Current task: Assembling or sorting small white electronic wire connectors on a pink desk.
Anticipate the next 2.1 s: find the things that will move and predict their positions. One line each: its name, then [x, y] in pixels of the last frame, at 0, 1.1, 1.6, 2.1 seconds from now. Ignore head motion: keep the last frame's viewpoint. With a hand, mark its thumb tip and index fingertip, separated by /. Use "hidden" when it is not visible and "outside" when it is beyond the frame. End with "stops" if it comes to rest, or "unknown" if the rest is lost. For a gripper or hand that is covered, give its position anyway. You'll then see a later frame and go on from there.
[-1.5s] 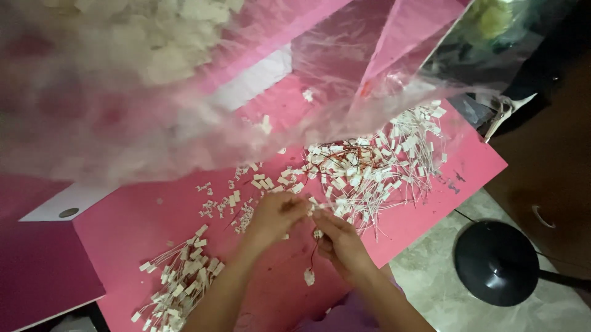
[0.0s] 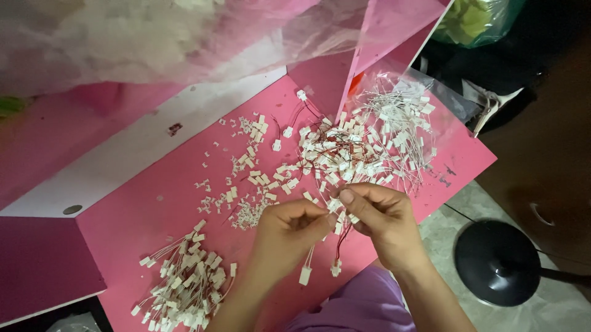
white connector with white wires: [308, 260] [329, 229] [327, 223] [326, 224]
left hand: [330, 221]/[330, 223] [326, 222]/[323, 227] [324, 208]/[326, 215] [322, 213]/[321, 216]
right hand: [348, 196]/[339, 197] [349, 202]/[337, 198] [345, 203]/[335, 201] [339, 204]/[328, 204]

